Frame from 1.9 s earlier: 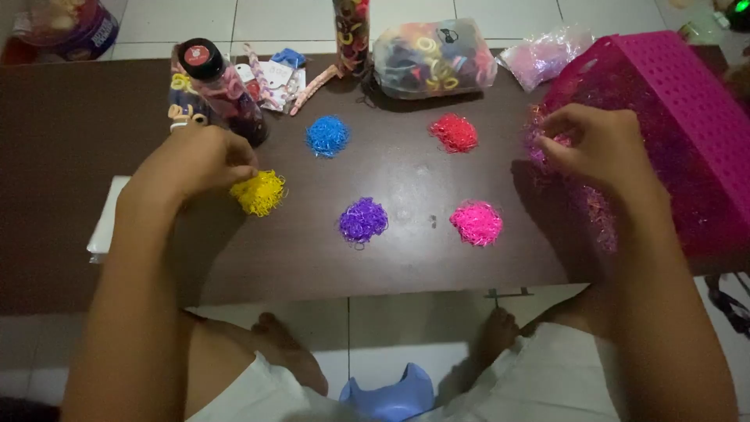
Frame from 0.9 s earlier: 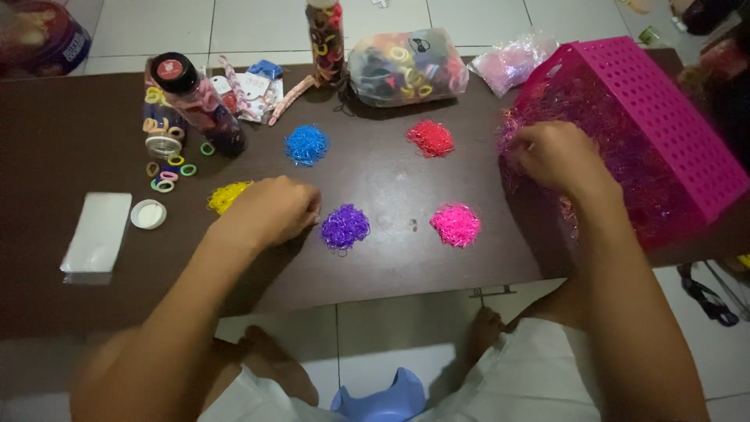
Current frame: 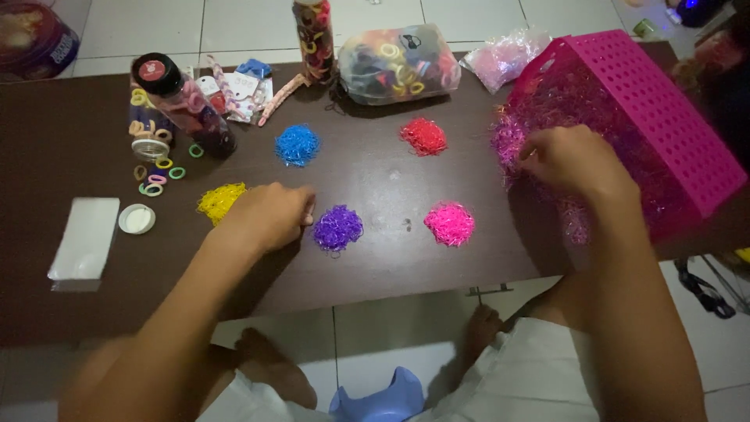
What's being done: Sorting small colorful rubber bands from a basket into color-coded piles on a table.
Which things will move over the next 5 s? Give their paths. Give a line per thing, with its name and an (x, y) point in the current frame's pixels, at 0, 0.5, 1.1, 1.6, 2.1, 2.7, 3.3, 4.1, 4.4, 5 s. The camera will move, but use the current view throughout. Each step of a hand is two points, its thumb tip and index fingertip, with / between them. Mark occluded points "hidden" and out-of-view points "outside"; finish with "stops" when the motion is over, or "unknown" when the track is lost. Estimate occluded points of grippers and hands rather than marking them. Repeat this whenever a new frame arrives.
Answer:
blue rubber band: hidden hidden (440, 162) (358, 155) (286, 131) hidden hidden hidden hidden hidden
small tangle of blue rubber bands: hidden hidden hidden hidden hidden hidden hidden hidden (289, 119) (389, 177)
left hand: (300, 219)/(301, 218) (297, 225)/(304, 210) (399, 186)/(395, 152) (358, 163)/(357, 145) (286, 137)/(281, 126) (347, 192)/(346, 190) (286, 152)/(277, 138) (284, 134)/(282, 132) (285, 123)/(289, 121) (386, 177)/(388, 177)
right hand: (524, 161)/(522, 159) (512, 167)/(516, 158) (435, 165)/(433, 156) (422, 189)/(419, 170) (492, 133)/(493, 117) (502, 158)/(495, 147) (495, 160)/(491, 149) (495, 162)/(490, 154) (488, 167)/(481, 152) (392, 183)/(391, 170)

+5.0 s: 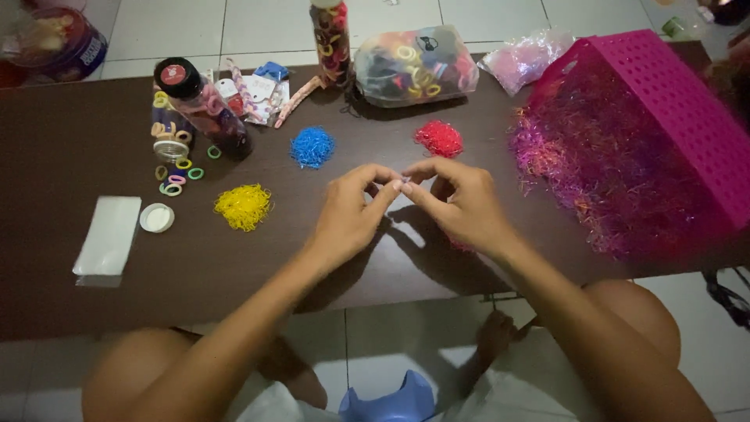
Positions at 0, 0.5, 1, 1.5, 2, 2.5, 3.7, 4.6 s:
small tangle of blue rubber bands: (402, 181) (408, 176) (407, 180) (419, 183) (403, 188) (409, 183) stops
left hand: (399, 181)/(401, 180) (394, 176)/(394, 177) (396, 179)/(395, 177) (386, 173)/(384, 171) (402, 195)/(396, 181) (395, 210)/(393, 191) (406, 191)/(405, 183) (400, 214)/(399, 197)
right hand: (405, 187)/(404, 173) (414, 175)/(411, 169) (417, 185)/(412, 175) (431, 187)/(425, 172) (404, 202)/(405, 188) (479, 192)/(479, 192) (412, 193)/(415, 175) (437, 197)/(432, 189)

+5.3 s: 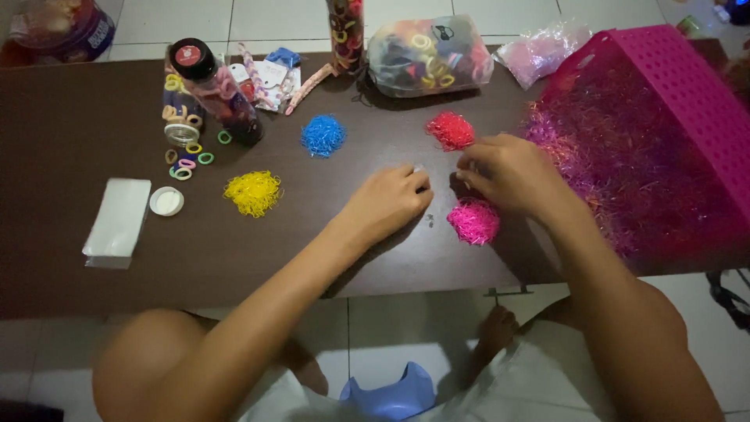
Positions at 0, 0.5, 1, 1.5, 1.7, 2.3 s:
small tangle of blue rubber bands: (421, 170) (426, 174) (403, 177) (404, 183) (405, 184) hidden
left hand: (420, 196)/(421, 198) (415, 184)/(416, 190) (402, 171)/(405, 154) (401, 176)/(406, 171) (400, 188)/(402, 181) (362, 146)/(351, 137)
right hand: (466, 179)/(466, 168) (474, 177)/(473, 166) (483, 172)/(480, 164) (484, 173)/(480, 164) (490, 172)/(488, 161) (567, 123)/(561, 109)

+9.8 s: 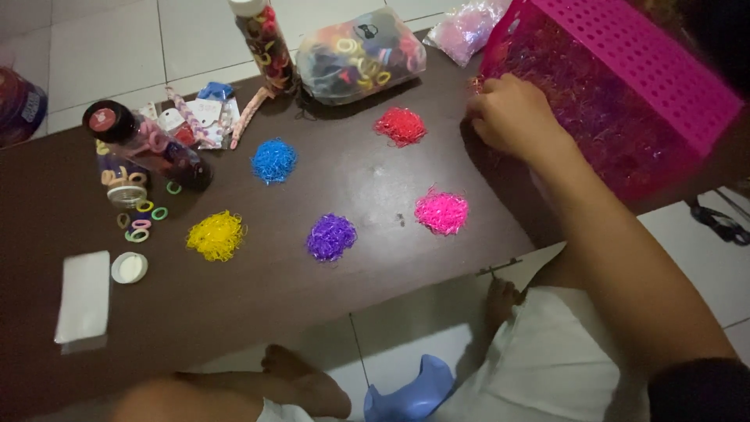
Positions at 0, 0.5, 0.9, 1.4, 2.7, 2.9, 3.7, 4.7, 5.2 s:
purple rubber band: hidden (451, 116) (395, 167) (368, 215) (356, 218) hidden hidden hidden hidden
right hand: (483, 117)/(478, 114) (457, 115)/(452, 116) (400, 169)/(396, 154) (377, 214)/(369, 208) (387, 192)/(381, 183) (394, 184)/(387, 177) (524, 94)/(507, 83) (502, 126)/(499, 119) (442, 171)/(440, 167)

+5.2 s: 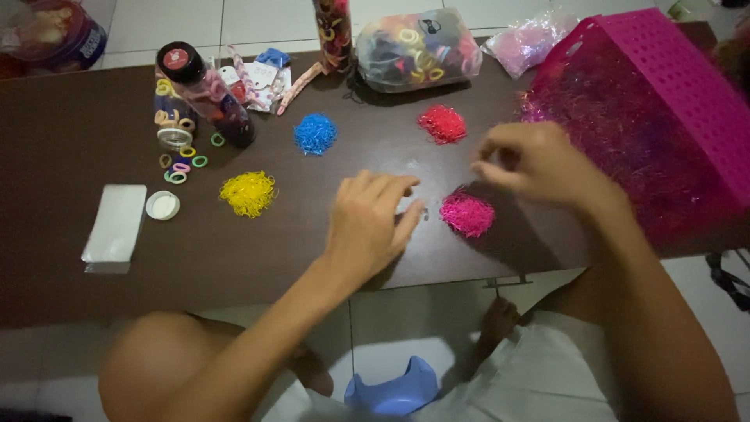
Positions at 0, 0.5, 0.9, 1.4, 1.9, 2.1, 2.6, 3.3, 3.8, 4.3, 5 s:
yellow rubber band: (475, 166) (430, 200) (395, 188) (255, 187) hidden hidden hidden hidden hidden hidden hidden
left hand: (420, 205)/(418, 186) (427, 201)/(430, 204) (396, 185)/(396, 187) (249, 191)/(224, 188) (289, 178)/(275, 178) (321, 196)/(309, 185) (322, 200)/(309, 193) (322, 201)/(310, 193) (326, 203)/(314, 194) (324, 200)/(315, 196) (322, 203)/(320, 188)
right hand: (482, 173)/(480, 169) (436, 202)/(434, 201) (450, 181)/(453, 180) (554, 128)/(552, 121) (566, 125)/(554, 118) (541, 146)/(537, 140) (534, 145)/(534, 138) (533, 137)/(523, 130) (550, 140)/(539, 138) (527, 178)/(513, 172) (520, 171)/(515, 159)

